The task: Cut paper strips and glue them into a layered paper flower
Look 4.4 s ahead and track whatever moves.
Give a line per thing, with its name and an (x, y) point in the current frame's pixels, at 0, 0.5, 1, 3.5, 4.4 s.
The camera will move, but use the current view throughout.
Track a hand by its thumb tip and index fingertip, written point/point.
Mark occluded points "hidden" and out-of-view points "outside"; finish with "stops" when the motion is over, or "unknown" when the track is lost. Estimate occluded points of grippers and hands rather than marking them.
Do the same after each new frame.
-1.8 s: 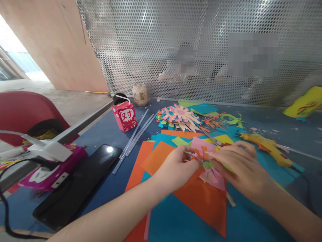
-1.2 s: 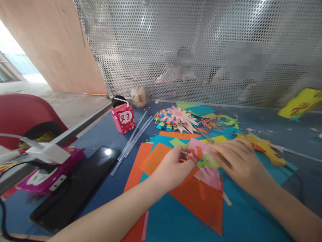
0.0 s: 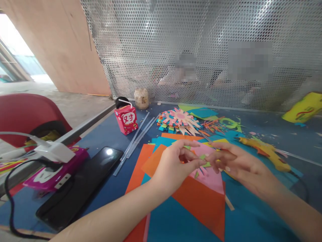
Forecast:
left hand: (206, 160)/(199, 149) (205, 156)/(197, 143) (206, 158)/(200, 145) (189, 166)/(199, 158) (206, 161)/(199, 139)
right hand: (225, 163)/(213, 145) (235, 180)/(208, 154) (232, 182)/(207, 160) outside (220, 157)/(215, 154)

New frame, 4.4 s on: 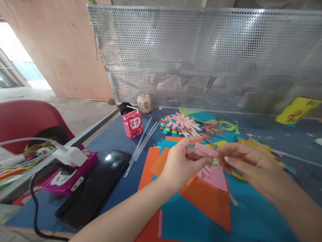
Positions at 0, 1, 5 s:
multicolored layered paper flower: (207, 166) (204, 165) (199, 166)
yellow hot glue gun: (260, 147) (260, 147) (246, 143)
right hand: (223, 156)/(219, 153) (228, 167)/(215, 158) (243, 152)/(245, 152)

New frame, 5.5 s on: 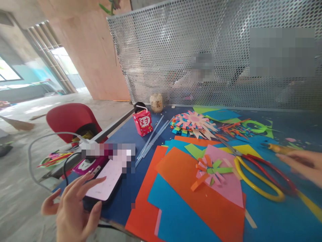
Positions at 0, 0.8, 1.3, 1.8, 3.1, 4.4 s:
yellow hot glue gun: (282, 150) (283, 150) (289, 151) (308, 160) stops
right hand: (275, 157)/(279, 160) (275, 158)/(278, 161) (265, 157)/(266, 162) (223, 183)/(215, 178) (234, 173)/(225, 170) (246, 199)/(223, 186)

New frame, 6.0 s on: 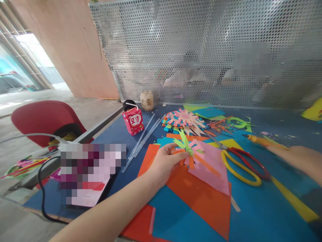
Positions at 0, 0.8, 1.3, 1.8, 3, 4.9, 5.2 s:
yellow hot glue gun: (268, 144) (255, 145) (241, 149) (240, 149) (241, 150) hidden (274, 149)
left hand: (193, 152)/(182, 146) (196, 154)/(187, 148) (198, 157)/(189, 150) (198, 155)/(190, 148) (192, 153)/(185, 146) (194, 152)/(181, 144) (197, 155)/(184, 149)
right hand: (261, 139)/(279, 155) (244, 155)/(256, 155) (238, 158)/(244, 153) (241, 159)/(246, 157) (243, 157)/(251, 164) unknown

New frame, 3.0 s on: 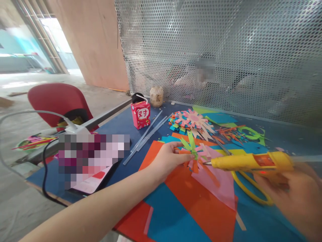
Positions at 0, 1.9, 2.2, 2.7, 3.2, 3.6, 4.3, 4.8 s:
multicolored layered paper flower: (194, 154) (196, 153) (201, 158) (204, 162) (207, 163) (210, 164) (210, 165) (212, 169)
yellow hot glue gun: (256, 163) hidden (293, 169) stops
left hand: (199, 157)/(192, 149) (202, 156)/(187, 145) (206, 160)/(191, 151) (211, 166)/(199, 157) (209, 168)/(201, 150) (210, 169)/(206, 152) (211, 172)/(207, 155) (213, 170)/(202, 160)

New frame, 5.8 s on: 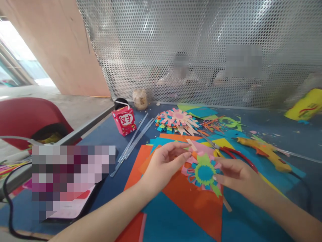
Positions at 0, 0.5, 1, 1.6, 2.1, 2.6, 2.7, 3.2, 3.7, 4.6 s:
multicolored layered paper flower: (204, 172) (203, 177) (206, 172) (204, 169) (204, 171) (203, 171) (204, 171) (203, 171) (212, 166) (207, 178)
left hand: (192, 153)/(192, 149) (196, 161)/(192, 156) (192, 155)/(189, 148) (198, 170)/(190, 152) (196, 179)/(192, 157) (199, 174)/(194, 157) (198, 174)/(192, 157) (199, 172)/(193, 156) (182, 148)/(179, 140) (192, 157)/(189, 146)
right hand: (210, 174)/(213, 175) (210, 180)/(211, 179) (213, 173)/(214, 173) (238, 191)/(217, 183) (244, 189)/(217, 185) (241, 192)/(208, 185) (240, 193)/(208, 186) (243, 194)/(210, 187) (217, 167)/(221, 168) (212, 177)/(215, 177)

